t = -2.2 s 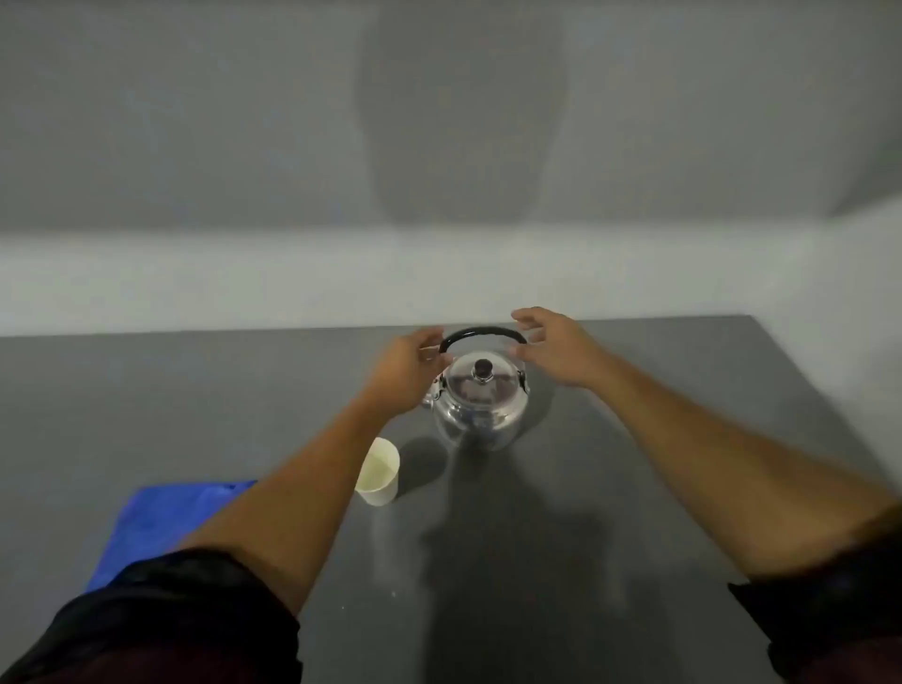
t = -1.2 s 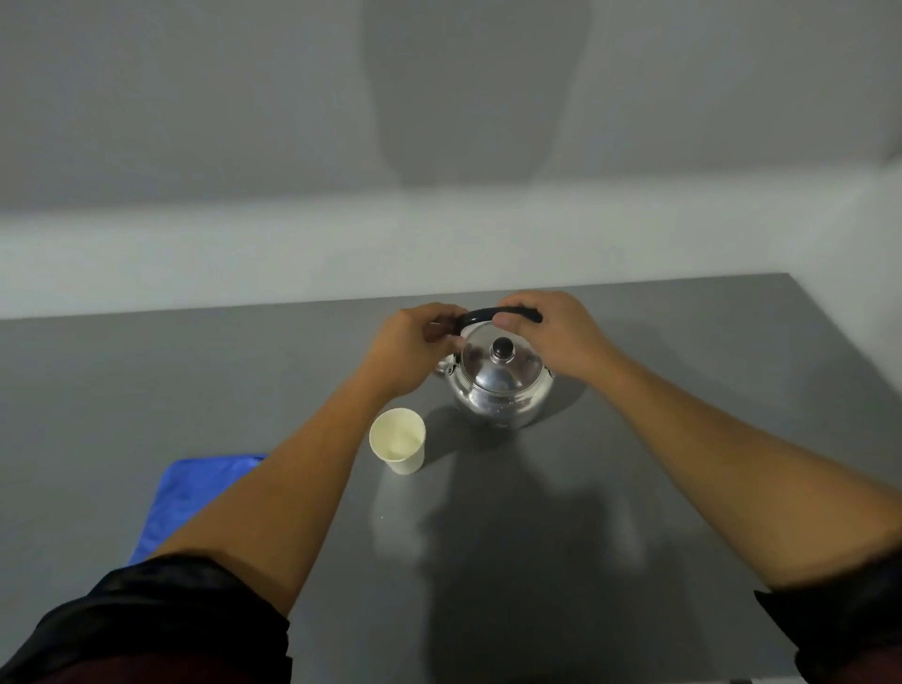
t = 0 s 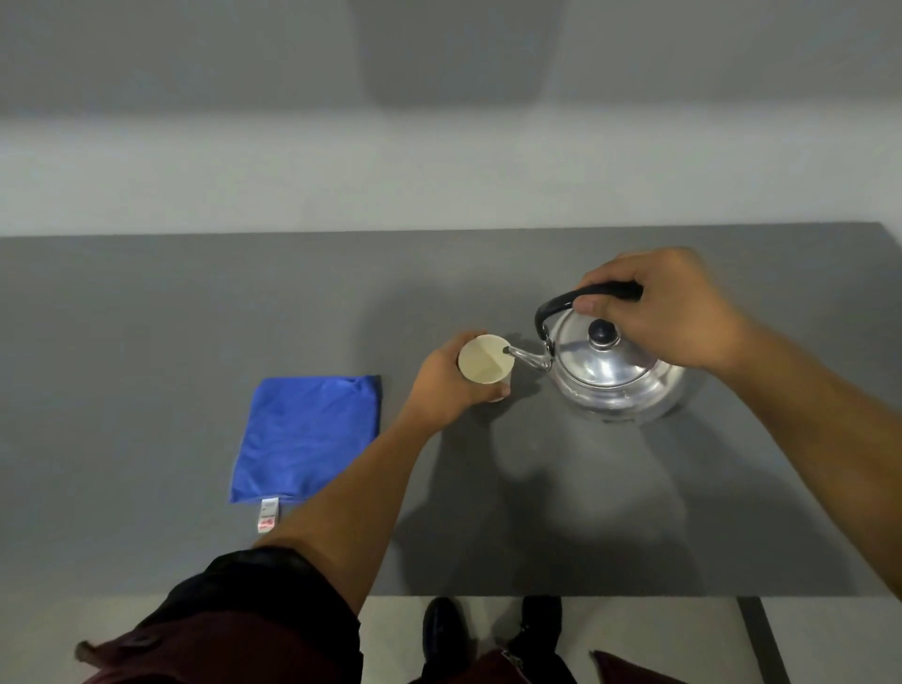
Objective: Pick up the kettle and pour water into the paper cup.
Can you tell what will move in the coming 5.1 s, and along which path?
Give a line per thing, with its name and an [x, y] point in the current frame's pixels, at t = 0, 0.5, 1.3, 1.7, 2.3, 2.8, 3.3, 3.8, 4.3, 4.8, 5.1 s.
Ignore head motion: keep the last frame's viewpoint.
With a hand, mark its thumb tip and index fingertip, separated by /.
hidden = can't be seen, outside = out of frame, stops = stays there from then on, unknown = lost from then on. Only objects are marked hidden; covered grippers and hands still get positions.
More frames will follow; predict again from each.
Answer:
silver kettle with black handle: [612, 364] [622, 357] [629, 348] [632, 345] [634, 342] [635, 343] [631, 340] [632, 354] [631, 365] [633, 339] [634, 305]
left hand: [506, 394]/[487, 340] [510, 398]/[494, 343] [512, 400]/[495, 347] [511, 400]/[491, 348] [509, 400]/[491, 350] [511, 402]/[492, 350] [512, 401]/[490, 349] [508, 403]/[487, 353] [501, 408]/[482, 349] [564, 311]/[553, 272] [602, 266]/[611, 242]
right hand: [574, 303]/[572, 295] [563, 302]/[562, 300] [560, 300]/[559, 302] [556, 299]/[560, 301] [549, 301]/[551, 303] [547, 301]/[558, 307] [540, 301]/[546, 300] [563, 307]/[565, 310] [603, 314]/[606, 306] [633, 285]/[645, 271] [652, 246]/[658, 233]

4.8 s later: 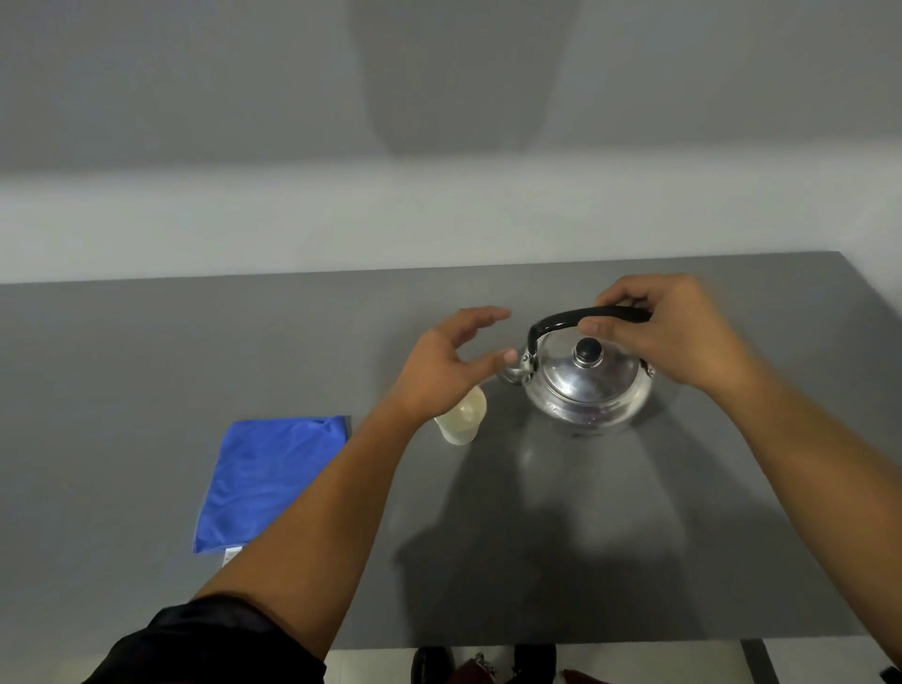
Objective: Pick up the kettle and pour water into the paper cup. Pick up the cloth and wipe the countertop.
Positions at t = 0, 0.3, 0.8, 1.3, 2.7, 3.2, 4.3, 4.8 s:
silver kettle with black handle: [586, 378] [586, 345] [574, 328] [564, 328] stops
blue cloth: [271, 478] [271, 478] [271, 478] [271, 478] [271, 478] [265, 489] [323, 574] [499, 606]
left hand: [515, 353]/[508, 314] [554, 308]/[560, 285] [548, 290]/[551, 279] [537, 291]/[542, 276] [264, 465]/[273, 456] [233, 480]/[219, 458] [292, 560]/[286, 530] [450, 576]/[452, 558]
right hand: [580, 327]/[591, 314] [597, 289]/[600, 278] [606, 276]/[592, 265] [596, 276]/[585, 265] [329, 447]/[328, 431] [310, 472]/[344, 446] [394, 558]/[355, 523] [563, 584]/[531, 550]

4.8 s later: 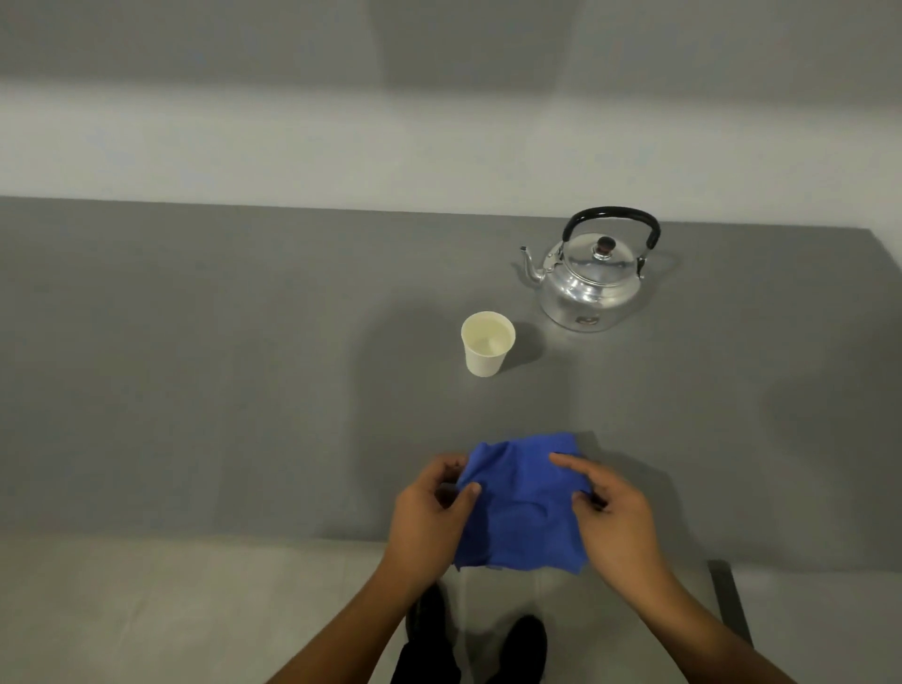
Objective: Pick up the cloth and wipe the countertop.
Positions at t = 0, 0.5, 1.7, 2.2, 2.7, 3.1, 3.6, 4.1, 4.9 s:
blue cloth: [521, 503] [528, 504] [577, 492] [558, 484] [541, 469] [550, 439] [553, 437] [562, 459] [564, 421]
left hand: [473, 482]/[476, 467] [440, 475]/[441, 450] [433, 468]/[415, 426] [434, 468]/[413, 427] [427, 490]/[419, 425] [417, 495]/[415, 429] stops
right hand: [577, 499]/[552, 463] [538, 489]/[531, 464] [565, 503]/[530, 474] [545, 496]/[504, 474] [496, 479]/[480, 452] [518, 443]/[500, 418] [527, 445]/[506, 425] [537, 467]/[516, 445] [538, 421]/[523, 393]

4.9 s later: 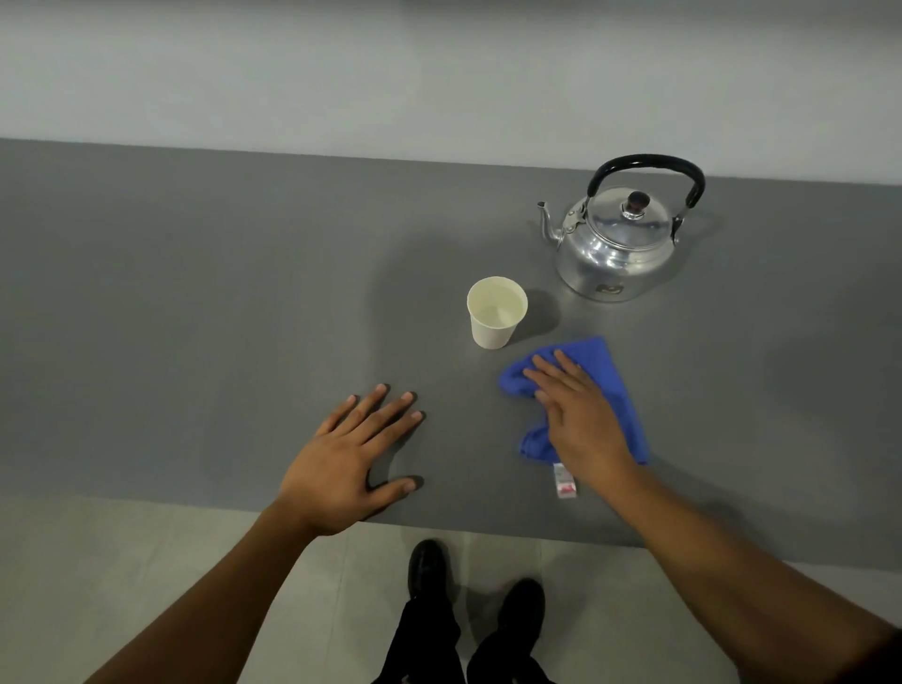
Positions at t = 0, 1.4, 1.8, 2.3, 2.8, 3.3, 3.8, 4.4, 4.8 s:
blue cloth: [578, 402] [560, 391] [615, 375] [628, 375] [588, 448] [529, 459] [536, 487] [465, 482] [475, 462]
left hand: [413, 475]/[414, 407] [413, 475]/[414, 408] [414, 474]/[415, 407] [413, 473]/[414, 406] [413, 475]/[416, 407] [413, 476]/[415, 408] [485, 479]/[495, 453] [486, 518]/[503, 467] [522, 476]/[515, 425]
right hand: [549, 398]/[534, 367] [525, 386]/[508, 361] [588, 371]/[573, 348] [603, 371]/[585, 352] [556, 449]/[530, 426] [492, 462]/[473, 415] [567, 412]/[564, 379] [572, 414]/[563, 377] [571, 419]/[563, 381]

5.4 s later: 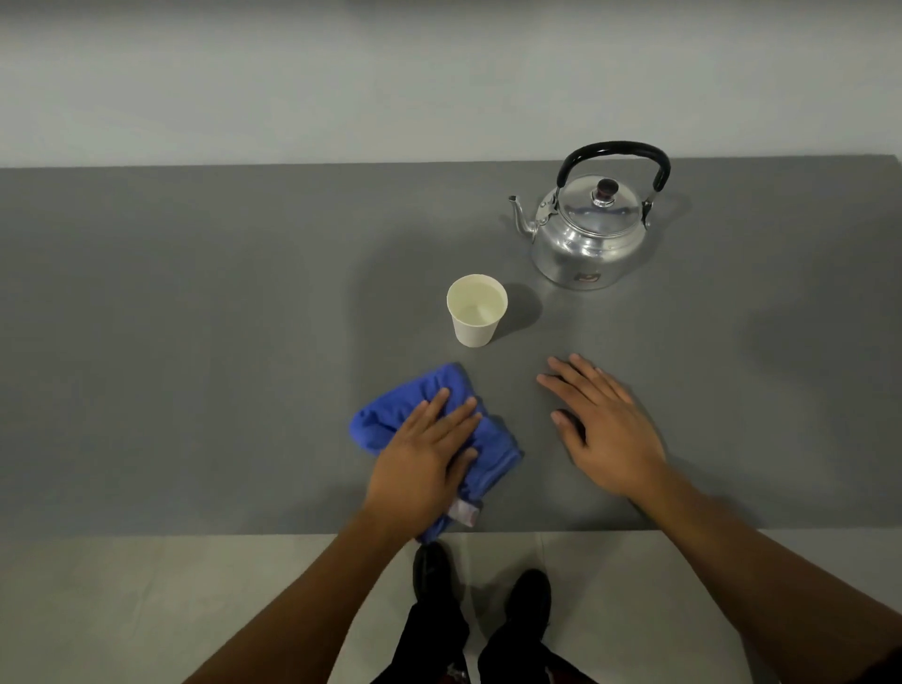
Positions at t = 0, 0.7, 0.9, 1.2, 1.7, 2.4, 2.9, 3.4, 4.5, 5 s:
blue cloth: [437, 444] [431, 441] [365, 412] [431, 398] [418, 386] [463, 418] [451, 414] [362, 404] [376, 398] [407, 380]
left hand: [472, 446]/[474, 411] [465, 450]/[469, 411] [402, 407]/[398, 372] [474, 396]/[465, 357] [460, 381]/[448, 341] [503, 415]/[497, 373] [488, 409]/[490, 368] [399, 401]/[398, 361] [400, 411]/[416, 373] [440, 386]/[449, 347]

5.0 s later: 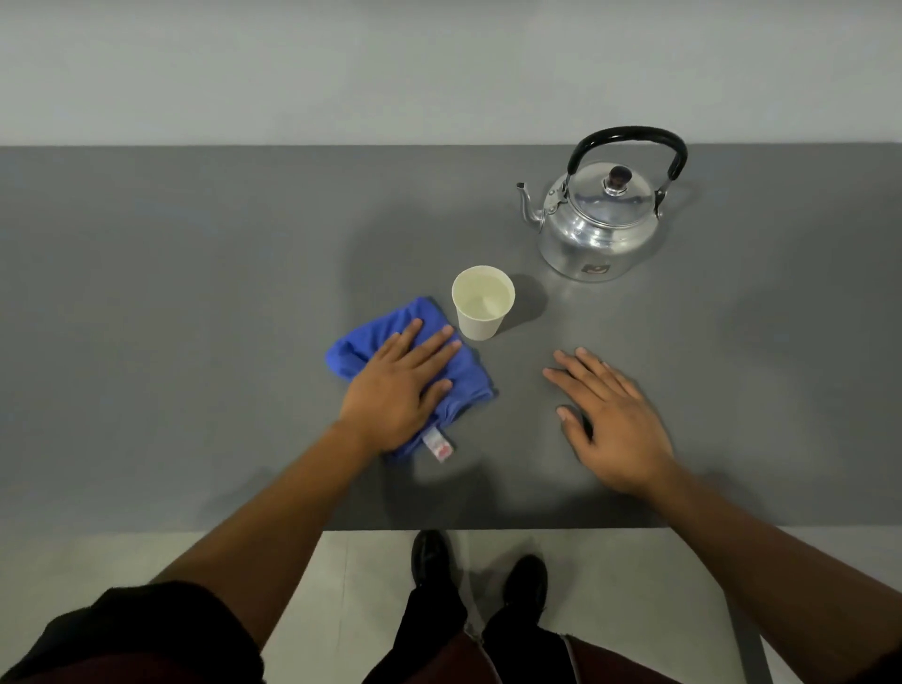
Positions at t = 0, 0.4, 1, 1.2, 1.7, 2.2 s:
blue cloth: [411, 374] [336, 373] [458, 450] [461, 446] [457, 454] [391, 416]
left hand: [446, 381]/[454, 340] [376, 365]/[372, 332] [454, 413]/[448, 378] [397, 394]/[383, 367] [412, 417]/[405, 423] [343, 391]/[342, 368]
right hand: [566, 406]/[553, 366] [563, 406]/[551, 367] [561, 408]/[557, 375] [542, 420]/[550, 417] [497, 453]/[509, 461] [452, 401]/[455, 366]

